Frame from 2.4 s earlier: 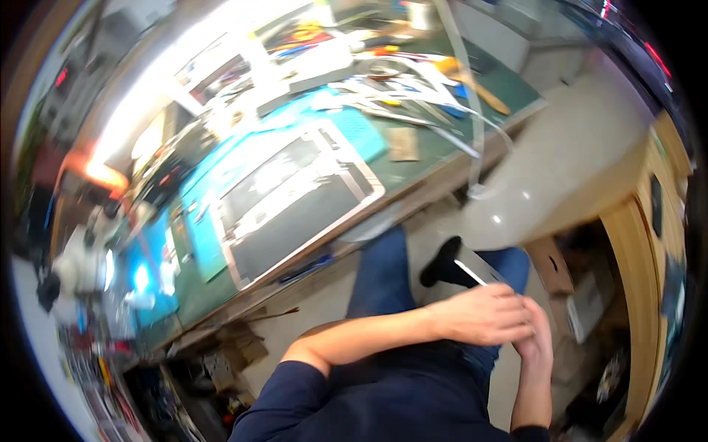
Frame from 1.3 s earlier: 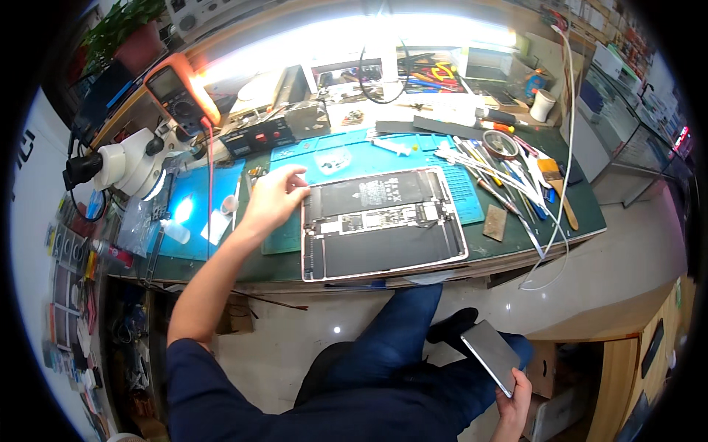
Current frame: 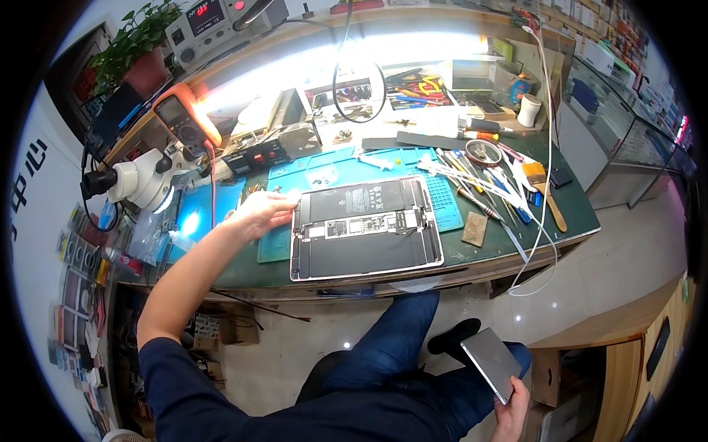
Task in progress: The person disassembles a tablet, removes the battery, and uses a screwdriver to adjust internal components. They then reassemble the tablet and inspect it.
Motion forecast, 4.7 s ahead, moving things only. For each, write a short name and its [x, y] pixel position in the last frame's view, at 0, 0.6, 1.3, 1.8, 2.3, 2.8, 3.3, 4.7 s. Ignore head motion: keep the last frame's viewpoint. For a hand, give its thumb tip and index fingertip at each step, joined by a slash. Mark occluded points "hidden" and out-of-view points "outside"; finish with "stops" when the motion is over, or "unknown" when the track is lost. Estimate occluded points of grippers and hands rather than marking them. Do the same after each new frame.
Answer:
silver tablet housing with battery: [492, 362] [492, 363] [492, 364] [493, 364] [493, 365] [495, 366] [494, 366] [467, 356]
left hand: [295, 202]/[295, 201] [298, 201]/[298, 205] [299, 204]/[299, 205] [299, 204]/[299, 206] [299, 204]/[298, 205] [299, 204]/[297, 203] [299, 201]/[299, 203] [461, 397]/[484, 395]
right hand: [515, 377]/[508, 373] [515, 377]/[508, 373] [515, 377]/[508, 374] [515, 377]/[509, 375] [515, 379]/[509, 375] [516, 379]/[510, 375] [516, 380]/[510, 376] [481, 373]/[473, 369]

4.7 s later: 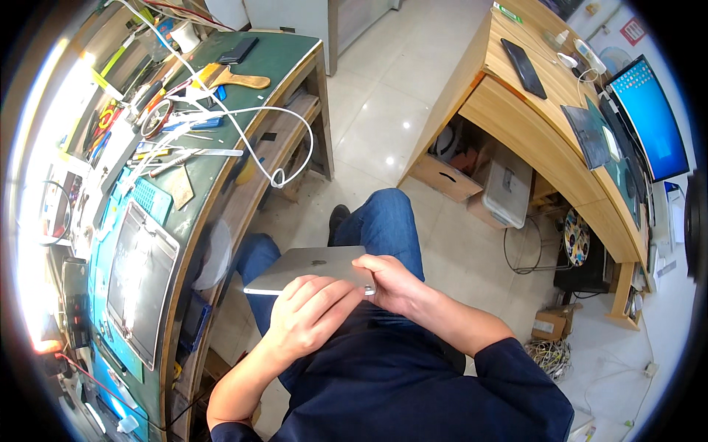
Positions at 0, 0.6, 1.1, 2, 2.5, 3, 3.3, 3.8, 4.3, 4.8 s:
silver tablet housing with battery: [313, 271] [313, 270] [323, 270] [377, 219] [367, 247] [355, 225] [354, 226] [353, 230] [356, 233] [360, 230]
left hand: [344, 311]/[358, 290] [344, 309]/[359, 290] [356, 314]/[371, 296] [323, 290]/[284, 257] [300, 289]/[324, 255] [312, 289]/[315, 249] [314, 286]/[317, 249] [319, 289]/[319, 252] [323, 299]/[321, 255] [324, 303]/[326, 260]
right hand: [354, 260]/[345, 264] [353, 259]/[344, 262] [368, 258]/[359, 265] [418, 248]/[415, 220] [427, 236]/[417, 230] [400, 245]/[388, 226] [397, 244]/[385, 227] [395, 239]/[381, 224] [397, 236]/[382, 223] [403, 235]/[388, 220]

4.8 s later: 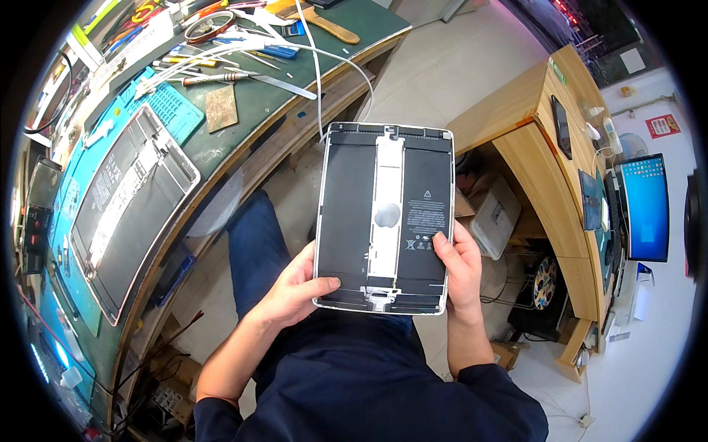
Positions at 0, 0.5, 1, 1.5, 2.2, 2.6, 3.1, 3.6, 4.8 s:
silver tablet housing with battery: [385, 219] [391, 208] [393, 199] [459, 185] [586, 147] [577, 136] [589, 125] stops
white charging cable: [317, 77] [317, 77] [317, 77] [317, 77] [317, 77] [317, 77] [317, 77] outside outside
left hand: [339, 284]/[344, 240] [344, 285]/[351, 236] [343, 279]/[348, 232] [347, 296]/[368, 233] [280, 291]/[281, 271] [258, 303]/[254, 282] [107, 324]/[117, 332] [114, 344]/[111, 339] [138, 385]/[108, 372]
right hand: [438, 236]/[424, 218] [446, 238]/[435, 217] [443, 231]/[432, 210] [493, 222]/[489, 205] [597, 168]/[595, 166] [596, 150]/[593, 147] [545, 45]/[545, 26] outside [406, 94]/[404, 97]

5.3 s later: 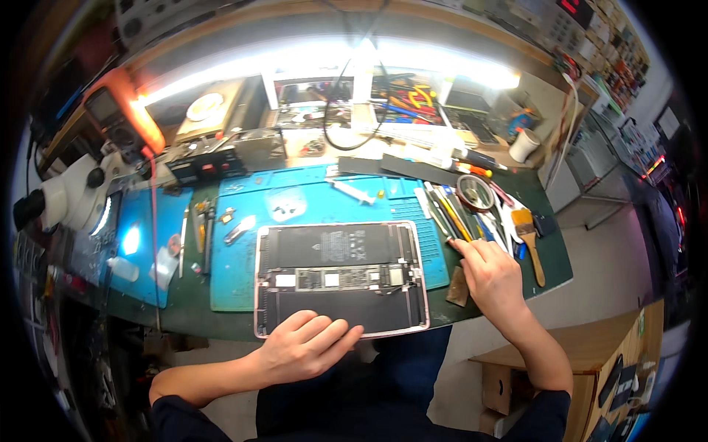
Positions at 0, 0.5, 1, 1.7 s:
precision screwdriver: [456, 243] [405, 211] [349, 174] [386, 164]
left hand: [339, 342]/[356, 329] [340, 339]/[350, 327] [267, 213]/[266, 203] [281, 221]/[283, 211]
right hand: [465, 262]/[461, 242] [397, 216]/[401, 191] [348, 191]/[339, 158] [383, 178]/[380, 147]

